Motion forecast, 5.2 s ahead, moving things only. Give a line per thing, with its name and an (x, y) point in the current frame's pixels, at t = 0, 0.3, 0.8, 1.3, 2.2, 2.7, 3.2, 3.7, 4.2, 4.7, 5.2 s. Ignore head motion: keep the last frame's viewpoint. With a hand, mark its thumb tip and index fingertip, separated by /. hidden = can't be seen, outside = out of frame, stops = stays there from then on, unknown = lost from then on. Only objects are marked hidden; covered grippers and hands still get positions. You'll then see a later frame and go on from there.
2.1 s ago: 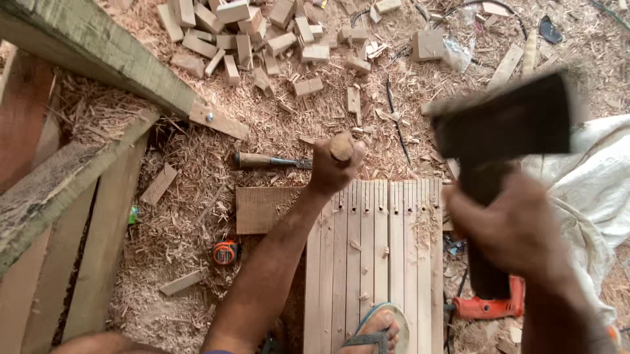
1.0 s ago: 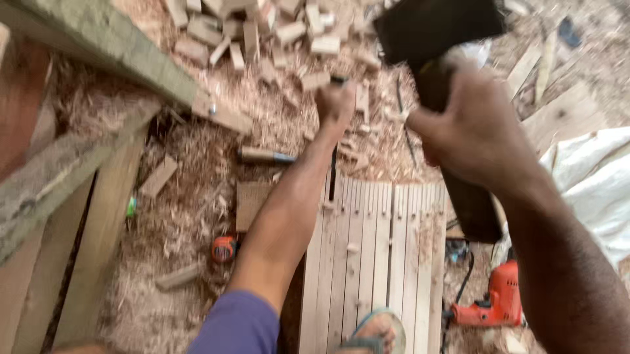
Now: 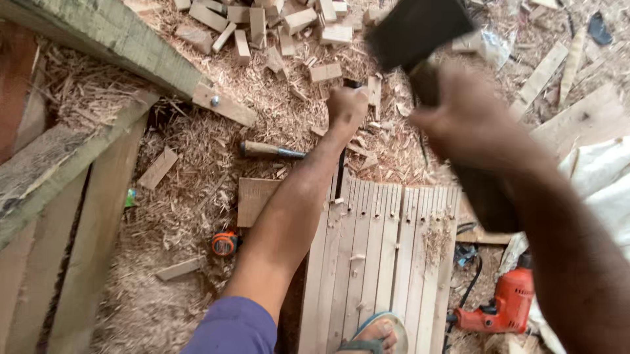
hatchet with dark wooden handle: (433, 88) (411, 87) (435, 79) (408, 228) (404, 234) (423, 223) (412, 185) (404, 169) (395, 142) (409, 109) (448, 74)
narrow chisel with black handle: (345, 136) (350, 129) (347, 136) (341, 141) (320, 161) (352, 180) (353, 167) (358, 163) (359, 137) (359, 132) (358, 127)
left hand: (365, 95)/(365, 99) (374, 112)/(374, 122) (369, 99)/(369, 105) (355, 101)/(357, 105) (350, 132)/(347, 151) (379, 156)/(369, 172) (375, 140)/(374, 152) (386, 146)/(381, 157) (381, 123)/(380, 133) (381, 110)/(381, 124) (379, 113)/(380, 120)
right hand: (415, 121)/(423, 98) (410, 83)/(410, 84) (410, 105)/(408, 99) (393, 236)/(397, 231) (389, 245)/(396, 253) (402, 233)/(409, 235) (400, 206)/(408, 168) (399, 198)/(405, 179) (391, 165)/(389, 147) (394, 122)/(393, 107) (424, 98)/(411, 84)

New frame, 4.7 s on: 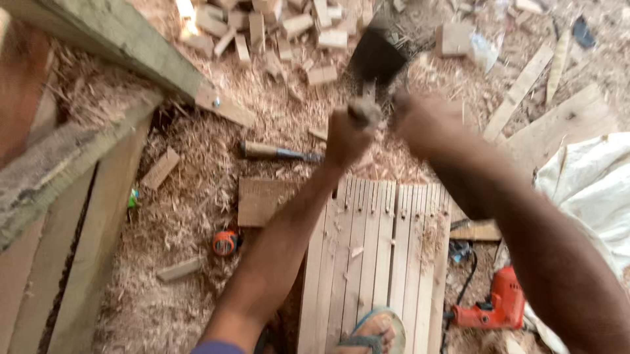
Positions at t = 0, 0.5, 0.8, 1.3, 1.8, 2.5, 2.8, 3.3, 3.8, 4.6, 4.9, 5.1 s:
hatchet with dark wooden handle: (399, 103) (433, 71) (438, 69) (425, 75) (413, 160) (409, 247) (407, 247) (404, 239) stops
narrow chisel with black handle: (354, 130) (353, 126) (342, 131) (341, 134) (339, 138) (342, 140) (342, 149) (310, 164) (339, 126) (332, 116) (331, 130) (335, 196)
left hand: (375, 108)/(374, 122) (372, 112)/(374, 119) (367, 85)/(362, 99) (361, 91)/(360, 105) (354, 101)/(356, 112) (357, 115)/(359, 123) (367, 103)/(366, 114) (338, 142)/(333, 163) (365, 102)/(358, 112) (358, 96)/(355, 106) (353, 115)/(348, 117) (354, 189)/(346, 184)
right hand: (385, 116)/(384, 102) (412, 93)/(400, 82) (421, 100)/(429, 70) (409, 104)/(419, 86) (399, 180)/(404, 180) (396, 258)/(400, 264) (393, 257)/(397, 268) (391, 247)/(396, 254) stops

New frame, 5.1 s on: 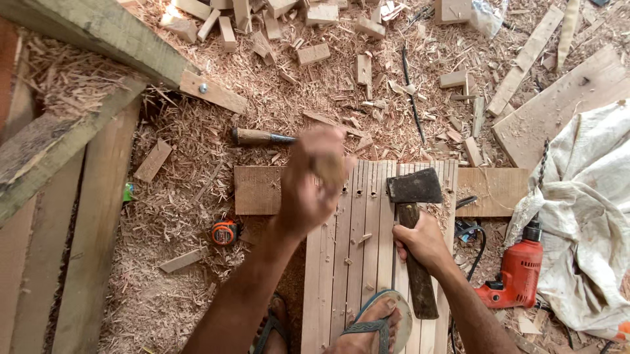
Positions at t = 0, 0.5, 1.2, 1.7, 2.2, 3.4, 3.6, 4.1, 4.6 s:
hatchet with dark wooden handle: (409, 220) (412, 229) (390, 315) (375, 274) (382, 314) (384, 320) (385, 321) (376, 269) (379, 317)
narrow chisel with black handle: (329, 175) (336, 218) (333, 214) (334, 208) (336, 204) (335, 211) (336, 207) stops
left hand: (348, 168)/(340, 162) (365, 276)/(362, 242) (359, 233)/(348, 230) (357, 239)/(348, 228) (358, 229)/(348, 220) (361, 234)/(349, 228) (360, 230)/(347, 228) (357, 232)/(349, 223) (356, 228)/(348, 220)
right hand: (395, 231)/(400, 236) (398, 236)/(401, 232) (376, 296)/(378, 283) (373, 277)/(376, 269) (366, 289)/(365, 280) (382, 306)/(378, 296) (376, 289)/(375, 290) (377, 275)/(378, 264) (360, 280)/(363, 273)

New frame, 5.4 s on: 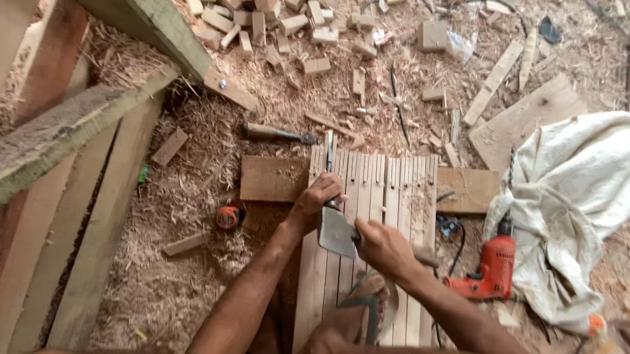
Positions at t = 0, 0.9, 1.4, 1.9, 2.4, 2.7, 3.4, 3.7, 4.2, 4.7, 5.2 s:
hatchet with dark wooden handle: (360, 239) (394, 252) (395, 254) (446, 160) (468, 81) (400, 82) (425, 153) (451, 209) (444, 212) (466, 15) (437, 18)
narrow chisel with black handle: (330, 179) (349, 62) (331, 103) (341, 120) (345, 116) (342, 107) (344, 128) (341, 136) (347, 118) (343, 114) (334, 118)
left hand: (349, 202)/(343, 200) (363, 52)/(356, 50) (354, 88)/(351, 103) (364, 107)/(361, 114) (367, 100)/(361, 112) (365, 93)/(363, 100) (363, 113)/(361, 121) (358, 121)/(358, 129) (366, 92)/(367, 98) (365, 95)/(365, 106) (354, 72)/(352, 84)
right hand: (362, 240)/(363, 234) (380, 256)/(390, 262) (382, 256)/(386, 256) (422, 169)/(435, 167) (423, 84)/(437, 76) (396, 105)/(398, 89) (408, 165)/(421, 159) (434, 218)/(443, 220) (426, 220)/(433, 215) (416, 15)/outside outside

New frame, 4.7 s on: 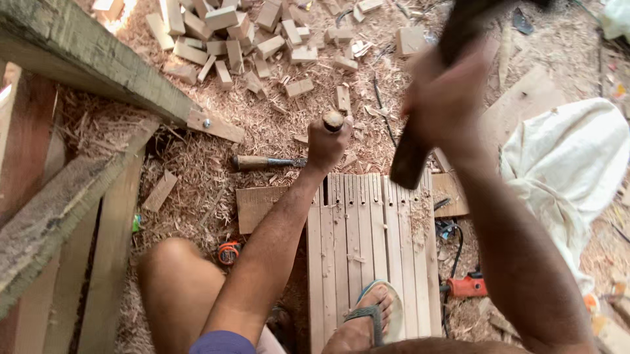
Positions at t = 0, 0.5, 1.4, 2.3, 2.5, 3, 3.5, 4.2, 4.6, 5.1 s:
hatchet with dark wooden handle: (448, 59) (417, 51) (374, 79) (355, 102) (388, 75) (389, 72) (384, 72) (352, 115) (398, 194) (396, 224)
narrow chisel with black handle: (331, 136) (322, 140) (321, 135) (322, 146) (322, 142) (322, 143) (323, 146) (327, 139) (321, 154) (294, 145)
left hand: (351, 115)/(352, 126) (337, 92)/(336, 105) (332, 93)/(335, 101) (335, 103)/(338, 110) (337, 101)/(335, 108) (334, 101)/(332, 107) (334, 105)/(335, 109) (340, 127)/(341, 139) (334, 118)/(335, 125) (316, 115)/(318, 135)
right hand: (398, 61)/(416, 31) (392, 3)/(395, 13) (367, 104)/(366, 80) (357, 125)/(360, 115) (351, 59)/(358, 62) (363, 83)/(368, 82) (368, 84)/(370, 58) (355, 141)/(360, 135) (387, 207)/(394, 212) (385, 236)/(392, 241)

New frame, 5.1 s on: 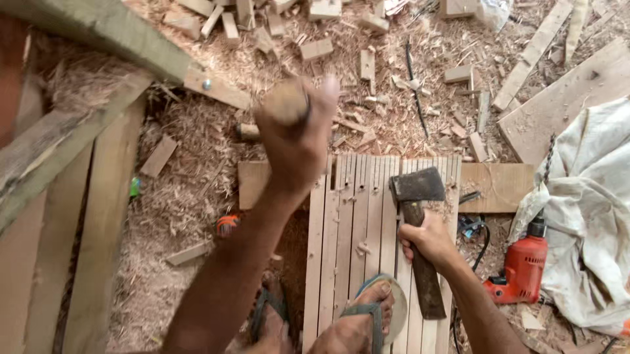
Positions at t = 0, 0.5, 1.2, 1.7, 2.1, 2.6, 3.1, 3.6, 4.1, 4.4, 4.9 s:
hatchet with dark wooden handle: (415, 218) (414, 212) (391, 185) (377, 190) (410, 235) (406, 237) (409, 247) (408, 246) (446, 198) (462, 207) (454, 224)
narrow chisel with black handle: (294, 118) (298, 185) (332, 182) (326, 167) (332, 210) (219, 295) (317, 95) (324, 98) stops
wide chisel with light wooden handle: (253, 132) (253, 132) (253, 132) (253, 132) (253, 132) (253, 132) (253, 132) (288, 140) (283, 135) (312, 172) (330, 179)
left hand: (324, 81)/(326, 107) (324, 142)/(323, 167) (357, 151)/(361, 153) (365, 99)/(361, 107) (357, 154)/(357, 168) (277, 192)/(287, 214) (300, 115)/(297, 104) (260, 150)/(259, 139) (333, 126)/(326, 125) (365, 145)/(349, 161) (372, 152)/(361, 160)
right hand: (401, 231)/(408, 238) (394, 225)/(402, 226) (395, 213)/(393, 186) (372, 212)/(375, 194) (395, 242)/(399, 255) (391, 247)/(397, 266) (394, 256)/(400, 266) (392, 256)/(397, 256) (410, 212)/(429, 182) (414, 224)/(431, 199) (407, 235)/(421, 213)

